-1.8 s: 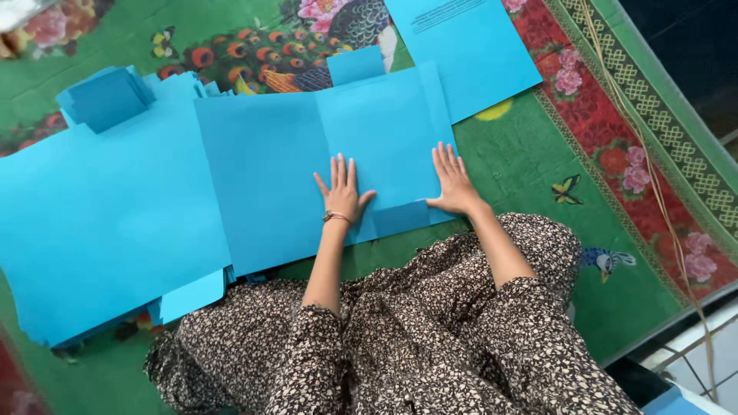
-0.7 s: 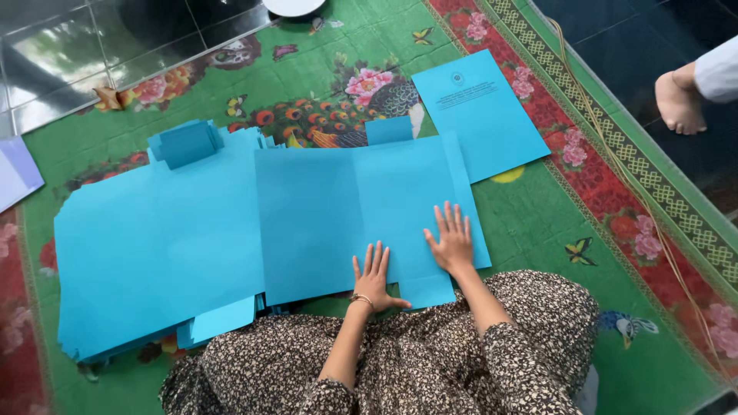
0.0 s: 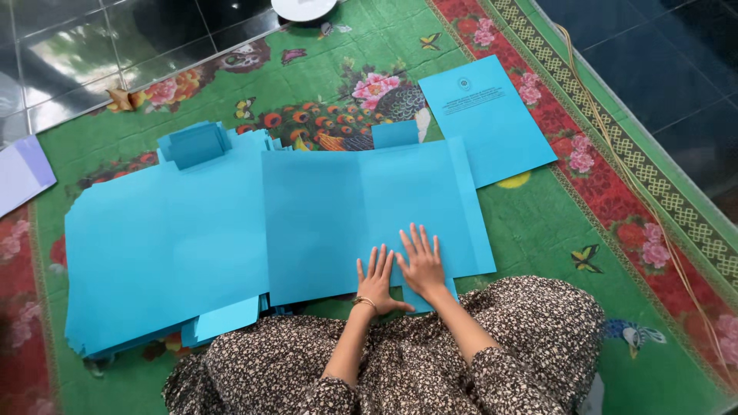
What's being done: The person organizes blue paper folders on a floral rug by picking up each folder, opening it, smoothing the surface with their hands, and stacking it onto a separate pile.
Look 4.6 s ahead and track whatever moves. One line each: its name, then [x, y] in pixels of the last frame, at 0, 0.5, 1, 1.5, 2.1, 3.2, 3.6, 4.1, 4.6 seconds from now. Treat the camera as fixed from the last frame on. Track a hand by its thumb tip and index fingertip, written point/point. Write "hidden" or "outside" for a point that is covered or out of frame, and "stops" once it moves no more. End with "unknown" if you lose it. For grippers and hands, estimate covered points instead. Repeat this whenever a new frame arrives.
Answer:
left hand: [414, 310]/[393, 251] [414, 311]/[393, 253] [416, 308]/[390, 251] [415, 308]/[389, 251] [411, 299]/[389, 256] [391, 178]/[371, 162] [412, 251]/[394, 228] [390, 286]/[368, 263] [373, 296]/[363, 289]
right hand: [398, 254]/[400, 229] [434, 234]/[447, 214] [390, 224]/[395, 198] [422, 173]/[441, 153] [431, 238]/[451, 214] [424, 244]/[441, 217] [427, 242]/[442, 218] [457, 242]/[471, 222] [479, 240]/[485, 231]

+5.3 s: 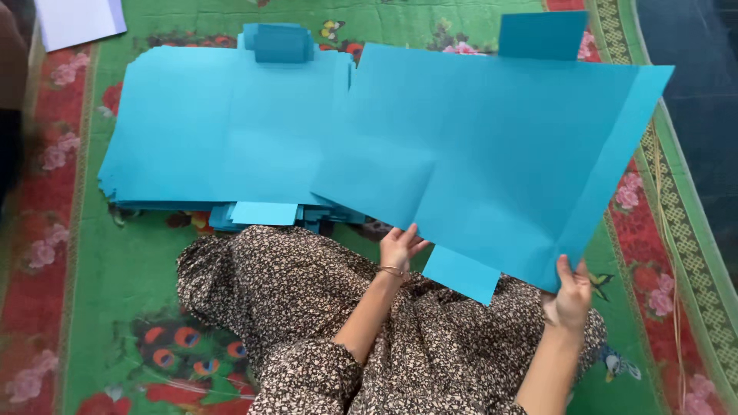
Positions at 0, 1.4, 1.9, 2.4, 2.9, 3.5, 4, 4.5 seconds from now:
blue paper folder: [467, 156] [237, 138] stops
blue paper folder with printed cover: [542, 127] [542, 127] [542, 127] [521, 165] [470, 196] [468, 199] [490, 189] [440, 180]
left hand: [413, 226]/[410, 225] [324, 201]/[278, 170] [354, 218]/[327, 179] [356, 222]/[328, 185] [423, 259]/[418, 227] [421, 263]/[419, 234] [397, 214]/[397, 208] [348, 186]/[340, 180]
right hand: [562, 254]/[570, 240] [433, 220]/[434, 213] [511, 189]/[530, 179] [467, 225]/[486, 211] [438, 254]/[439, 240] [477, 248]/[511, 241] [478, 232]/[529, 200] [375, 254]/[384, 216]

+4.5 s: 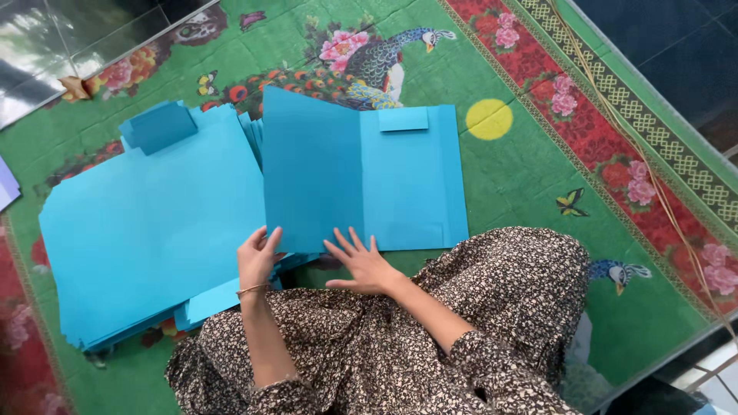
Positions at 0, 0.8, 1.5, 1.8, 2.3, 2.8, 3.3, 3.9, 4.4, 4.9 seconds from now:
blue paper folder with printed cover: [364, 179] [359, 184] [364, 188] [364, 188] [364, 188] [364, 188] [364, 191] [357, 191] [342, 182] [341, 185]
left hand: [276, 229]/[270, 225] [386, 228]/[368, 207] [368, 137]/[351, 118] [367, 139]/[349, 121] [378, 142]/[362, 123] [381, 146]/[359, 129] [393, 240]/[367, 216] [378, 233]/[357, 209] [376, 221]/[353, 199] [383, 250]/[355, 202]
right hand: [324, 288]/[321, 243] [405, 205]/[418, 181] [408, 206]/[421, 180] [409, 205]/[421, 179] [409, 206]/[422, 180] [409, 208]/[422, 182] [409, 210]/[422, 185] [402, 208]/[413, 183] [399, 222]/[411, 216] [368, 247]/[379, 221]

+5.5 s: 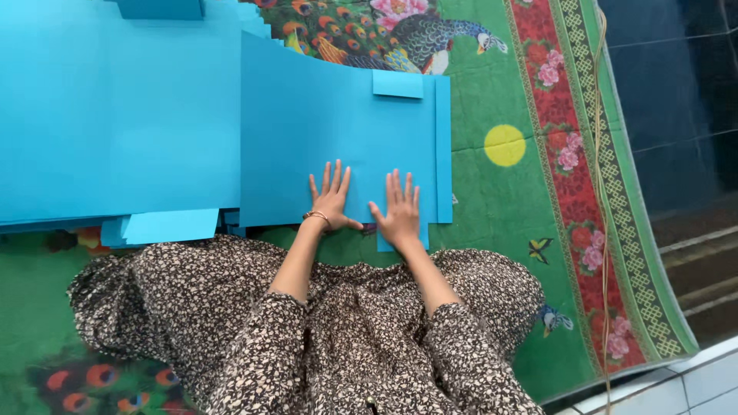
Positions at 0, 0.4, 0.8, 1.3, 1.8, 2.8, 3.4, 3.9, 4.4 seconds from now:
blue paper folder with printed cover: [345, 148] [343, 156] [345, 163] [347, 164] [388, 119] [442, 108] stops
left hand: [362, 230]/[350, 170] [353, 239]/[345, 180] [361, 210]/[357, 188] [386, 220]/[371, 194] [391, 187]/[395, 154] [400, 239]/[393, 210] [404, 247]/[387, 214] stops
right hand: [368, 204]/[388, 175] [354, 234]/[364, 206] [359, 243]/[359, 216] [388, 219]/[412, 202] [415, 221]/[429, 200] [387, 234]/[392, 204] [465, 200]/[490, 190] [395, 216]/[420, 196] [442, 206]/[463, 189]

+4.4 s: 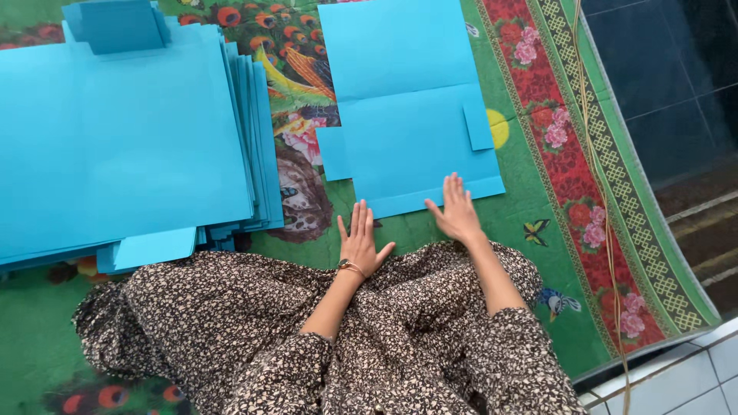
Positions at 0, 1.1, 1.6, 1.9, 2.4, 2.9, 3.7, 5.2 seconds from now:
blue paper folder with printed cover: [409, 100] [410, 99] [413, 99] [413, 107] [392, 122] stops
left hand: [396, 244]/[372, 209] [396, 245]/[371, 208] [395, 244]/[372, 208] [363, 224]/[345, 199] [368, 225]/[344, 195] [382, 247]/[350, 206] [388, 248]/[397, 224] [391, 251]/[375, 218]
right hand: [422, 199]/[445, 179] [407, 206]/[424, 185] [468, 178]/[495, 171] [437, 213]/[470, 203] [351, 272]/[363, 246] [385, 200]/[390, 187] [411, 214]/[431, 188] [429, 151]/[466, 144]

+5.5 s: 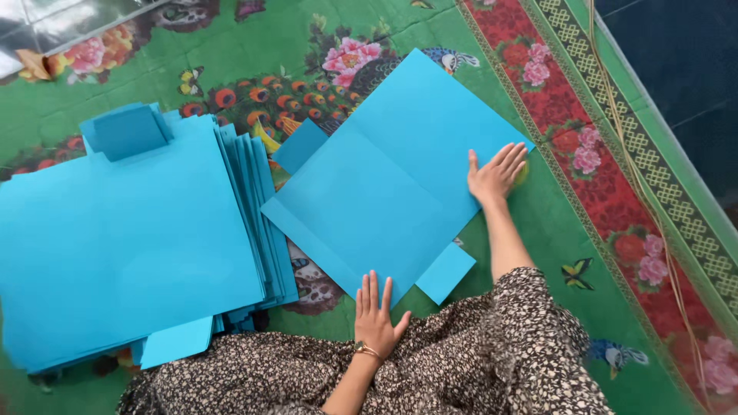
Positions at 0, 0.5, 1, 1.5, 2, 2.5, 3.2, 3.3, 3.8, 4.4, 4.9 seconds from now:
blue paper folder with printed cover: [399, 171] [399, 171] [402, 175] [415, 152] [420, 175] [433, 195] [423, 213] [382, 204] [146, 231] [129, 240] [137, 236]
left hand: [410, 310]/[389, 276] [411, 310]/[390, 278] [342, 233]/[327, 215] [359, 259]/[327, 232] [461, 338]/[461, 318] [331, 307]/[347, 296] [348, 312]/[326, 288] [314, 311]/[290, 291] [143, 325]/[110, 332] [103, 327]/[114, 366] [129, 311]/[135, 335]
right hand: [472, 151]/[516, 144] [401, 206]/[433, 182] [352, 327]/[364, 280] [459, 280]/[449, 262] [483, 266]/[510, 266] [520, 314]/[537, 295] [542, 353]/[547, 315] [502, 327]/[504, 305] [266, 259]/[265, 236] [281, 245]/[305, 226] [298, 252]/[303, 243]

